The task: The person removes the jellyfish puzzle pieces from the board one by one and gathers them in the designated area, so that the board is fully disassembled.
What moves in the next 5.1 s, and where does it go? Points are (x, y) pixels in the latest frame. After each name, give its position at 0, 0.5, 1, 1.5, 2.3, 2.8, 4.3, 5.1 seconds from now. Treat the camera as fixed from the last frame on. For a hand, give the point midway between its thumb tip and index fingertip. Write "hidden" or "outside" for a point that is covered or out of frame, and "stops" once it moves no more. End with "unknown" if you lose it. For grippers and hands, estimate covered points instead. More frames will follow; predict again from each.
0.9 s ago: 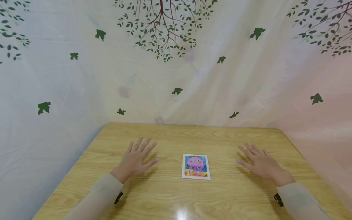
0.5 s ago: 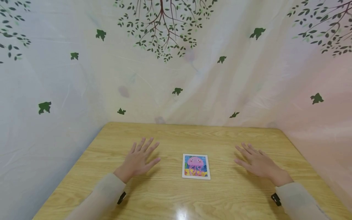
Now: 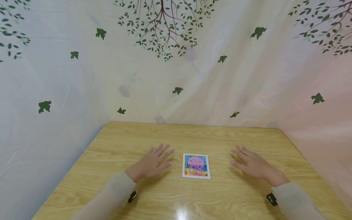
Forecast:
left hand: (173, 156) (186, 164) (196, 171) stops
right hand: (232, 156) (226, 157) (222, 158) (217, 159) (205, 162) (205, 162) (205, 160) (205, 155)

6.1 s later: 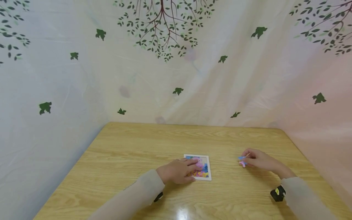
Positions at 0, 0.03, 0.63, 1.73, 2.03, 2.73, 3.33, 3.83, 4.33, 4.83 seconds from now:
blue and pink corner puzzle piece: (243, 161) (244, 161) (255, 162) stops
right hand: (242, 159) (243, 159) (254, 161) (255, 159) (253, 158) (233, 157) (210, 159) (200, 160) stops

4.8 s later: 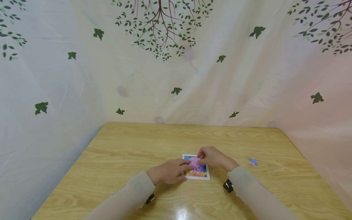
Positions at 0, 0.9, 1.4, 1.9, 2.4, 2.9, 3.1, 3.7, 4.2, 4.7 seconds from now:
pink puzzle piece with jellyfish eyes: (195, 159) (194, 159) (196, 157) (219, 156) (240, 159) (242, 161) stops
right hand: (198, 160) (196, 157) (199, 154) (219, 153) (239, 157) (241, 160) (241, 161) (241, 160) (236, 157) (219, 156)

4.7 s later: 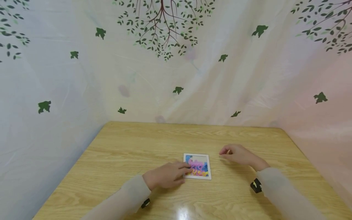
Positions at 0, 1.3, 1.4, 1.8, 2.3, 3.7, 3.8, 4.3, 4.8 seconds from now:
light blue and pink corner puzzle piece: (189, 158) (189, 158) (189, 158) (188, 158) (189, 157) (230, 159) (231, 160) stops
right hand: (221, 156) (193, 159) (192, 159) (192, 157) (189, 155) (229, 157) (230, 157) (231, 157) (230, 153)

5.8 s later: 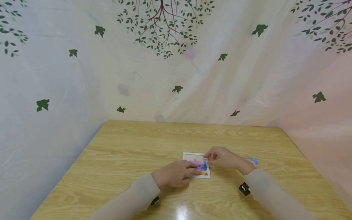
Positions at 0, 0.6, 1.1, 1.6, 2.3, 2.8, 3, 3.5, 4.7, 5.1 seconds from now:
pink and dark blue edge puzzle piece: (203, 165) (203, 165) (202, 164) (201, 163) (221, 164) (247, 167) (255, 169) (257, 171) stops
right hand: (206, 161) (202, 165) (202, 163) (202, 163) (220, 163) (246, 166) (254, 167) (255, 169) (250, 165) (237, 162)

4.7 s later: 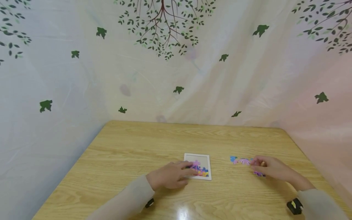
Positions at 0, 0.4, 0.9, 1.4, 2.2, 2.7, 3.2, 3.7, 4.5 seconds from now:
pink and purple puzzle piece with tentacles: (196, 165) (196, 165) (196, 165) (196, 165) (196, 165) (197, 163) (210, 162) (234, 164) (247, 169)
right hand: (251, 166) (238, 163) (214, 161) (198, 163) (198, 164) (198, 161) (210, 160) (233, 161) (246, 167)

